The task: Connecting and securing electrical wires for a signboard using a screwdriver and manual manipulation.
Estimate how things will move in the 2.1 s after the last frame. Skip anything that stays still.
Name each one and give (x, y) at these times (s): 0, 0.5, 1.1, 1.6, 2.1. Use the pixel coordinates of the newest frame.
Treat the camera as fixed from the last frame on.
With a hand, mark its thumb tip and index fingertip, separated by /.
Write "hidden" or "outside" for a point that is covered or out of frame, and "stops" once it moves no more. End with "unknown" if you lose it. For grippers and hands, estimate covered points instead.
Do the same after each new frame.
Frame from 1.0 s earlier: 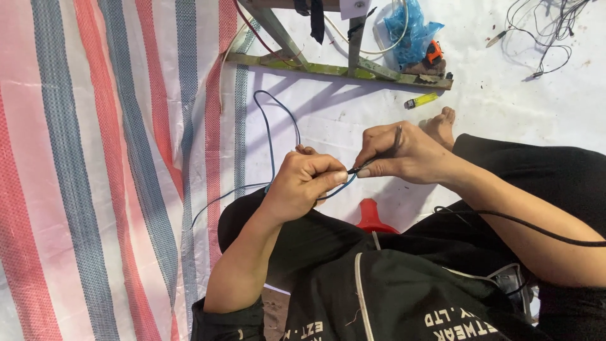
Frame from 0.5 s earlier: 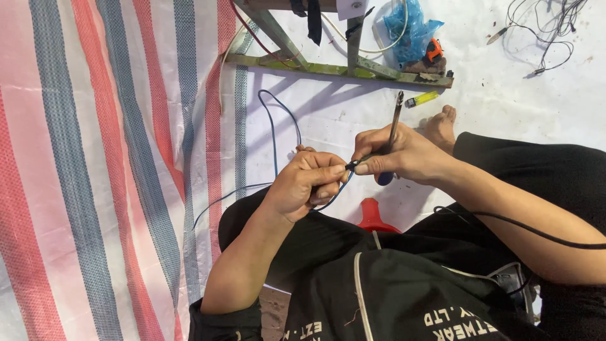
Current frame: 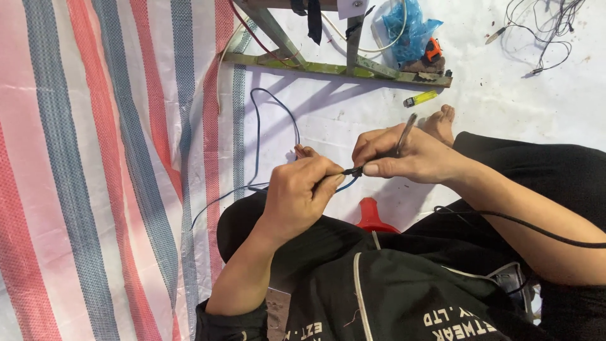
blue electrical wire: (258, 156) (245, 154) (239, 153) (243, 153) (258, 154)
screwdriver with dark blue handle: (401, 144) (406, 147) (395, 159) (393, 156) (390, 154)
left hand: (341, 175)/(343, 177) (338, 165)/(340, 164) (339, 158)/(340, 158) (342, 165)/(342, 166) (340, 169)/(345, 171)

